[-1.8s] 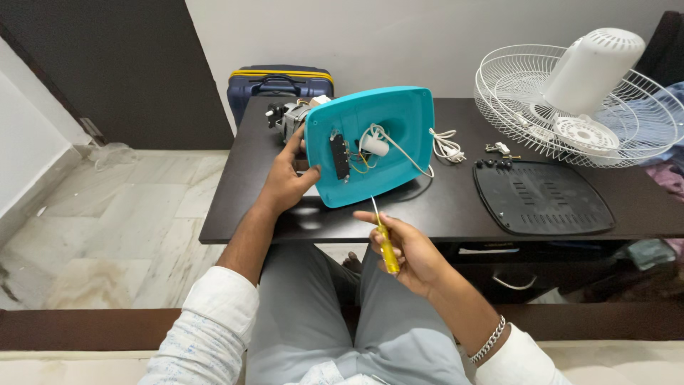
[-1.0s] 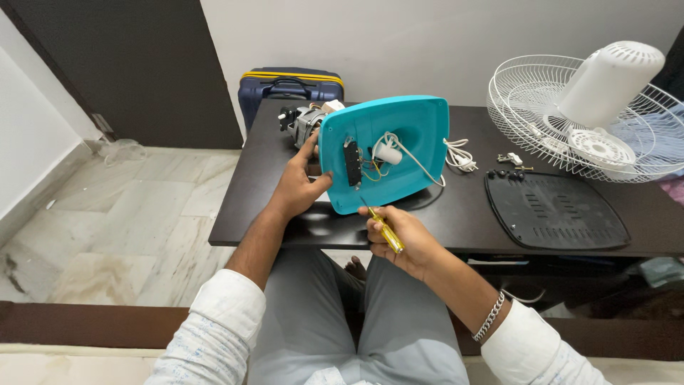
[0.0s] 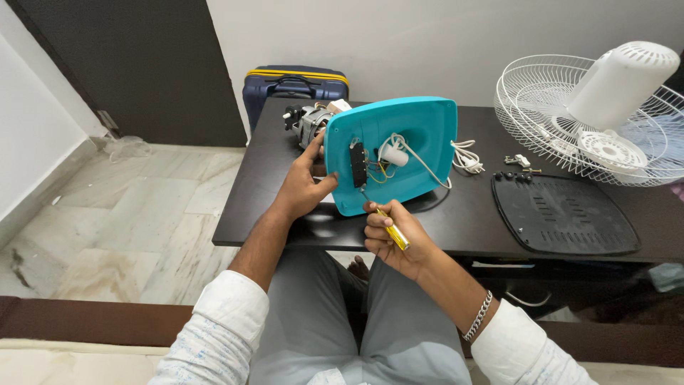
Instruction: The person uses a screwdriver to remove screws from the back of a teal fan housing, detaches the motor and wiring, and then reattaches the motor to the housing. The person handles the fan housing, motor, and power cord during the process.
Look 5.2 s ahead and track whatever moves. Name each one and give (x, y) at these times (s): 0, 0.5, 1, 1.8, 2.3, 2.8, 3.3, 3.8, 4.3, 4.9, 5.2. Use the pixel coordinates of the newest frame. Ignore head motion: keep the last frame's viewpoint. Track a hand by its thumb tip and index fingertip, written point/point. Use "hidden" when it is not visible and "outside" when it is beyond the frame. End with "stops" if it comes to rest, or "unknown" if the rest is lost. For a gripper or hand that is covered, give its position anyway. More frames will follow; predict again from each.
yellow-handled screwdriver: (388, 222) (389, 224) (387, 216) (394, 190) (379, 187) (366, 189) (370, 188) (403, 198) (505, 213) (543, 224) (535, 226)
small silver screw: (362, 189) (364, 190) (363, 188) (355, 186) (352, 186) (350, 185) (348, 185) (380, 184) (483, 207) (524, 229) (514, 230)
left hand: (335, 179)/(328, 129) (336, 179)/(325, 130) (336, 179)/(326, 129) (327, 167)/(321, 118) (338, 179)/(339, 153) (343, 191)/(344, 184) (349, 190)/(340, 184) (379, 192)/(379, 184) (479, 211)/(483, 204) (496, 224)/(503, 212) (491, 219)/(498, 211)
right hand: (377, 206)/(375, 208) (379, 206)/(378, 207) (382, 201)/(363, 202) (393, 192)/(402, 195) (366, 191)/(375, 180) (353, 193)/(360, 183) (349, 192)/(358, 183) (380, 198)/(383, 184) (483, 213)/(480, 209) (530, 231)/(532, 225) (528, 235)/(523, 224)

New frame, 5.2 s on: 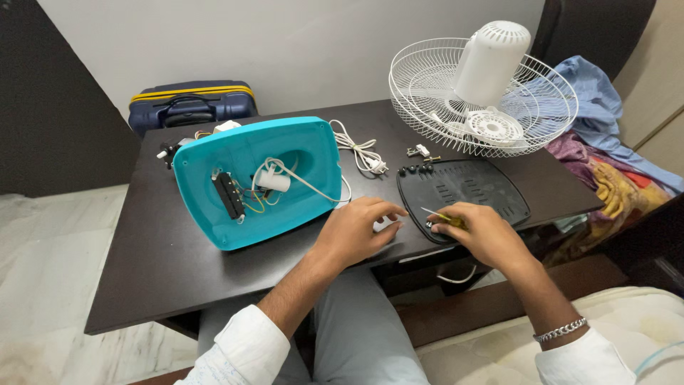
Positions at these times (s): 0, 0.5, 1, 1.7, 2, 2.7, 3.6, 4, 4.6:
teal fan housing: (258, 182) (258, 182) (258, 182) (265, 181) (262, 184) (271, 195) (272, 196) (272, 183) (258, 180)
yellow-handled screwdriver: (446, 218) (435, 198) (330, 188) (303, 191) (301, 191) (312, 187) (314, 189) (315, 167) hidden
white cylindrical capacitor: (275, 181) (275, 181) (275, 181) (260, 184) (248, 187) (164, 228) stops
left hand: (399, 226)/(404, 215) (374, 207)/(378, 197) (250, 176)/(242, 157) (267, 184)/(252, 179) (268, 183)/(251, 183) (253, 159)/(249, 136) (245, 155)/(250, 137) (232, 149)/(246, 125) (213, 145)/(229, 122)
right hand: (440, 229)/(435, 218) (425, 206)/(431, 187) (330, 196)/(325, 178) (290, 195)/(292, 178) (290, 194)/(291, 177) (314, 188)/(303, 174) (314, 190)/(312, 176) (311, 161)/(305, 177) (297, 171)/(304, 173)

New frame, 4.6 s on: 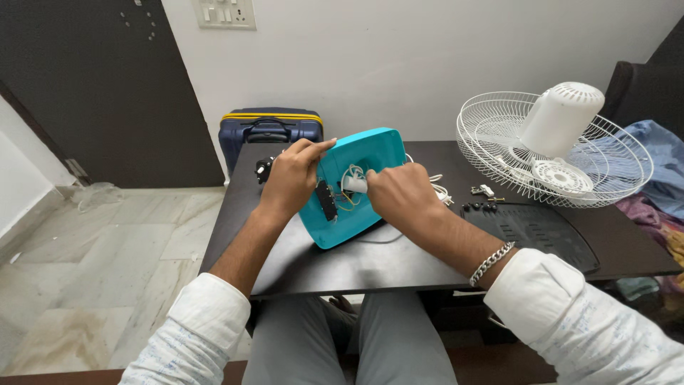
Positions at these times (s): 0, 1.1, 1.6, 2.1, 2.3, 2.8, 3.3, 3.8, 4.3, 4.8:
yellow-handled screwdriver: hidden (406, 216) (394, 216) (373, 205) (378, 206) (377, 205) (381, 191) (388, 195) (396, 199) (404, 205)
left hand: (318, 155)/(334, 139) (327, 155)/(332, 139) (330, 153)/(332, 140) (327, 151)/(330, 139) (328, 151)/(331, 139) (328, 152)/(332, 139) (326, 151)/(333, 141) (327, 150)/(331, 138) (324, 148)/(330, 138) (334, 153)/(328, 144)
right hand: (379, 187)/(383, 190) (398, 217)/(399, 206) (391, 197)/(368, 204) (367, 188)/(351, 195) (371, 187)/(355, 191) (370, 187)/(355, 194) (368, 180)/(358, 187) (374, 195)/(380, 201) (383, 193)/(383, 192) (411, 219)/(405, 185)

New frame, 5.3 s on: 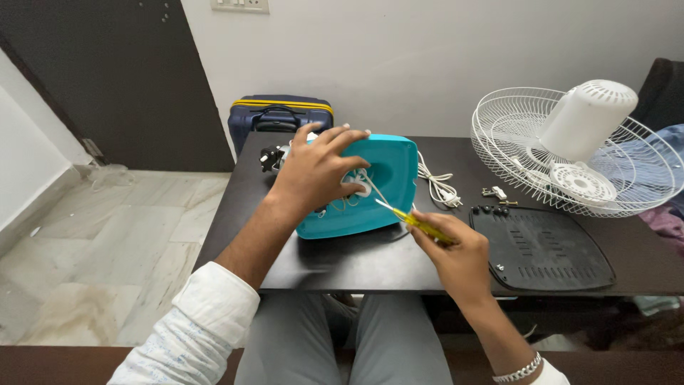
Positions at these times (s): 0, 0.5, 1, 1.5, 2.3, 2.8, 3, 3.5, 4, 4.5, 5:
yellow-handled screwdriver: (413, 221) (387, 195) (387, 196) (386, 195) (383, 194) (380, 189) (380, 189) (379, 189) (385, 179) stops
left hand: (363, 194)/(361, 170) (362, 180)/(355, 174) (362, 180)/(356, 176) (362, 183)/(358, 177) (361, 181)/(359, 176) (360, 179)/(358, 177) (360, 180)/(358, 177) (343, 156)/(343, 119) (329, 151)/(328, 139) stops
right hand: (412, 230)/(414, 210) (388, 203)/(389, 186) (384, 202)/(388, 185) (383, 200)/(387, 186) (377, 198)/(381, 184) (375, 195)/(378, 180) (376, 196)/(379, 181) (379, 190)/(381, 189) (390, 178)/(394, 187) (386, 186)/(387, 181) (395, 192)/(375, 173)

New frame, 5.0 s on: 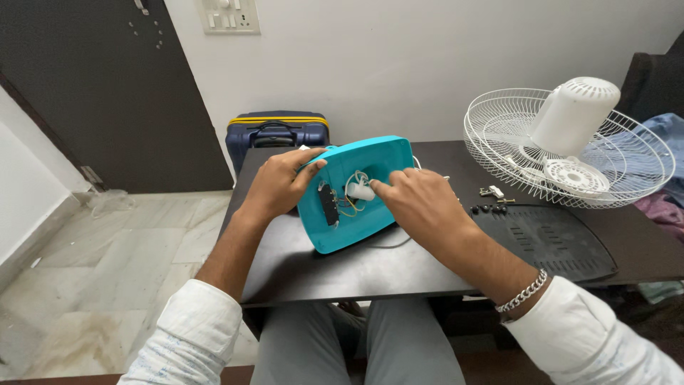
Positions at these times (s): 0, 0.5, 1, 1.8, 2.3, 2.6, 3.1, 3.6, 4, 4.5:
right hand: (392, 195)/(372, 178) (392, 198)/(387, 193) (384, 191)/(386, 178) (382, 191)/(382, 186) (379, 193)/(389, 199) (377, 195)/(375, 188) (371, 188)/(382, 172) (392, 194)/(380, 183) (400, 196)/(378, 173) (390, 195)/(382, 178)

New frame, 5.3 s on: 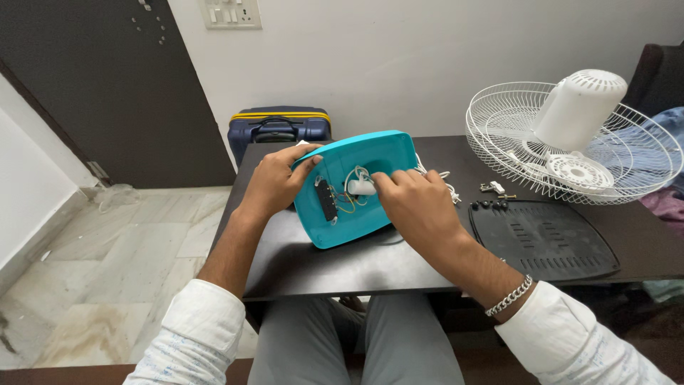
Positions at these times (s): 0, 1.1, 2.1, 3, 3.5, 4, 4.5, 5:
yellow-handled screwdriver: hidden (371, 174) (381, 169) (392, 197) (405, 207) (404, 207) (405, 203) (448, 205)
white cylindrical capacitor: (361, 187) (359, 192) (364, 192) (369, 214) (370, 212) (367, 211) (369, 211) (372, 206)
left hand: (319, 158)/(324, 148) (323, 160)/(323, 150) (318, 162)/(318, 154) (327, 170)/(316, 142) (377, 226)/(374, 188) (375, 212)/(370, 207) (376, 213)/(374, 201) (377, 218)/(377, 211)
right hand: (389, 190)/(379, 176) (356, 180)/(372, 165) (364, 181)/(364, 173) (376, 213)/(376, 203) (384, 215)/(386, 212) (384, 214)/(385, 211) (381, 212)/(388, 215) (424, 216)/(432, 217)

